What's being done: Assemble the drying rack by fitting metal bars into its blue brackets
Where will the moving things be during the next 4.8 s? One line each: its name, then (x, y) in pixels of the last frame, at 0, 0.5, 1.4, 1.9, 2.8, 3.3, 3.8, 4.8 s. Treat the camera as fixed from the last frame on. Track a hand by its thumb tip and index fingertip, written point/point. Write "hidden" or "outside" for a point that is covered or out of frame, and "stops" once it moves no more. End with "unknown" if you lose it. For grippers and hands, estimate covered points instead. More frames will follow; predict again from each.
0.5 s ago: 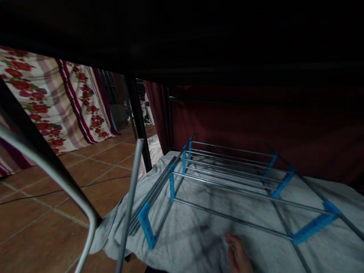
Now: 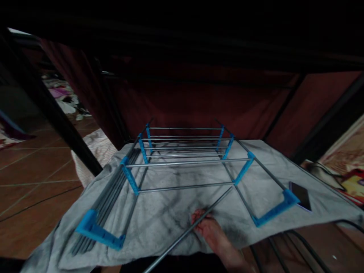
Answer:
straight gray metal bar: hidden (184, 225) (184, 215) (187, 214) (190, 220) (171, 225) (184, 219) (185, 207)
right hand: (197, 219)/(196, 214) (216, 209)/(215, 210) (228, 181)/(226, 181) (235, 166)/(232, 156) (214, 220)/(209, 220) unknown

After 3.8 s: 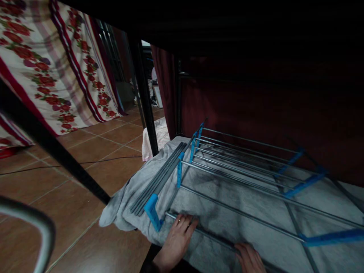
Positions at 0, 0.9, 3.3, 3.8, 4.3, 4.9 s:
straight gray metal bar: (219, 240) (225, 230) (246, 243) (276, 236) (252, 224) (239, 245)
left hand: (186, 232)/(200, 221) (195, 222)/(195, 217) (207, 231)/(203, 229) (216, 232)/(216, 217) (214, 247)/(221, 239) (206, 231)/(210, 228)
right hand: (238, 255)/(234, 248) (293, 254)/(290, 250) (280, 260)/(275, 253) (308, 238)/(307, 232) (256, 235)/(252, 226) (228, 245)/(220, 236)

